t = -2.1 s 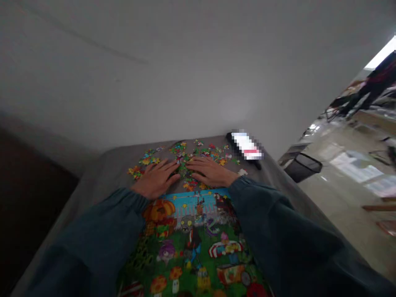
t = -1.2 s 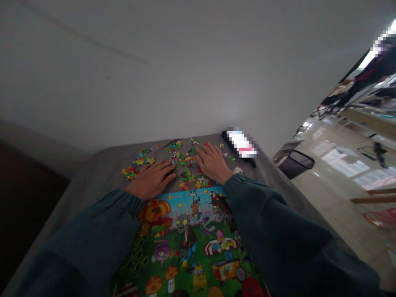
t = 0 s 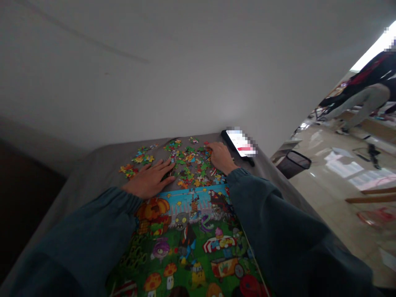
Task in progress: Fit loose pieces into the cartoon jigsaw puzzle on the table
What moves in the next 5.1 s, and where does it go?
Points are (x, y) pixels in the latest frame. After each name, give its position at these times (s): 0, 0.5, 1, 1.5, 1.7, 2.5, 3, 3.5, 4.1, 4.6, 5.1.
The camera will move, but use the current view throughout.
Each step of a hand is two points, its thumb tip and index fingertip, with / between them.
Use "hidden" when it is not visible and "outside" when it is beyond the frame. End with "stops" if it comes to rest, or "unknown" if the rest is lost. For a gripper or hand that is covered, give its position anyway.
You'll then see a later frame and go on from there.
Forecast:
blue jigsaw piece: hidden hidden hidden (171, 170) (141, 208) (136, 204) stops
left hand: (174, 177)/(175, 164) (174, 177)/(175, 164) (172, 173)/(173, 163) (140, 200)/(150, 161) (141, 202)/(153, 161) (143, 200)/(154, 160) (142, 200)/(153, 159) stops
right hand: (214, 152)/(205, 148) (211, 156)/(201, 149) (209, 154)/(203, 146) (174, 174)/(169, 172) (141, 215)/(137, 215) (135, 218)/(135, 217) (139, 207)/(145, 204) (203, 155)/(202, 153) (191, 161)/(194, 157) (202, 149)/(202, 147) (208, 163)/(204, 159)

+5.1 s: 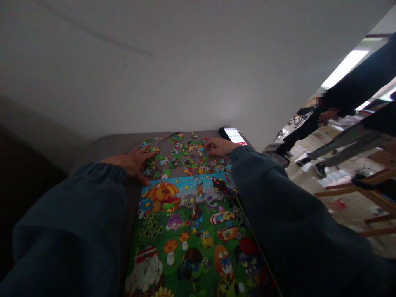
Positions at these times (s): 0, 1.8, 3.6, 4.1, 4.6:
red and white jigsaw piece: hidden (198, 141) (156, 247) (153, 251) (153, 254)
right hand: (209, 155)/(205, 152) (198, 144)/(198, 144) (157, 254)/(159, 242) (154, 270)/(156, 249) (156, 269)/(155, 250)

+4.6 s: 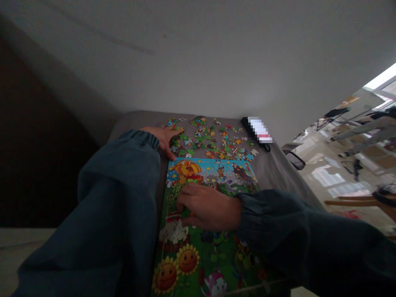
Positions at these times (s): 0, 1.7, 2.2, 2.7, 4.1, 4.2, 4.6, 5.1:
right hand: (182, 227)/(180, 212) (187, 217)/(173, 218) (181, 225)/(184, 209) (180, 235)/(184, 217) (189, 212)/(190, 212) (193, 211)/(192, 209) (249, 154)/(246, 153) (253, 153)/(250, 153)

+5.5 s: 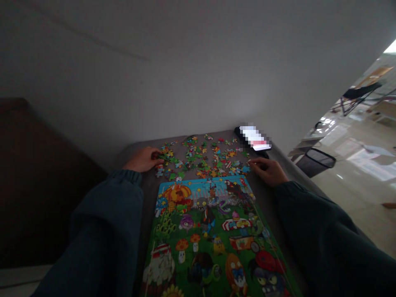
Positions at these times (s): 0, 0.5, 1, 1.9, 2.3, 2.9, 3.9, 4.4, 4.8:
yellow-green jigsaw piece: hidden hidden hidden (147, 155) (145, 173) stops
left hand: (163, 161)/(162, 155) (165, 153)/(164, 146) (168, 156)/(165, 155) (152, 151)/(150, 154) (152, 165)/(149, 160) (148, 153)/(144, 148) (155, 155)/(152, 151) (162, 155)/(158, 145) unknown

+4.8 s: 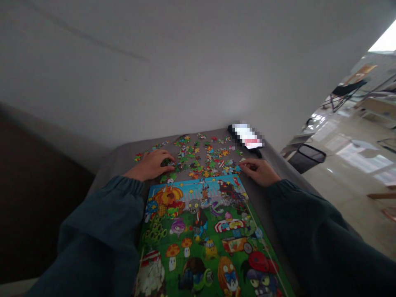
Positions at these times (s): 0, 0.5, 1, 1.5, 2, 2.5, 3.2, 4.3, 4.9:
brown and white jigsaw piece: hidden hidden hidden hidden (222, 164) (221, 162) (200, 214) (207, 207) (206, 209)
right hand: (239, 167)/(238, 168) (239, 167)/(237, 168) (239, 166)/(236, 168) (237, 167)/(235, 169) (232, 161)/(226, 158) (223, 164)/(220, 159) (203, 240)/(195, 231) (218, 211)/(208, 213) (217, 214)/(209, 217)

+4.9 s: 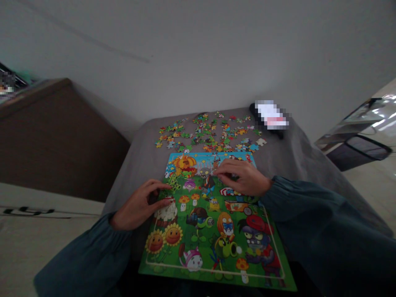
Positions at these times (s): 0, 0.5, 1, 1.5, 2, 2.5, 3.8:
left hand: (172, 201)/(172, 189) (173, 198)/(169, 188) (179, 157)/(176, 154) (186, 147)/(184, 147) (184, 151)/(185, 151) (193, 158)/(194, 154) (184, 147)/(183, 146)
right hand: (220, 176)/(213, 178) (220, 176)/(213, 178) (223, 169)/(216, 170) (238, 142)/(236, 138) (230, 142)/(232, 133) (220, 145)/(221, 145) (243, 134)/(237, 128)

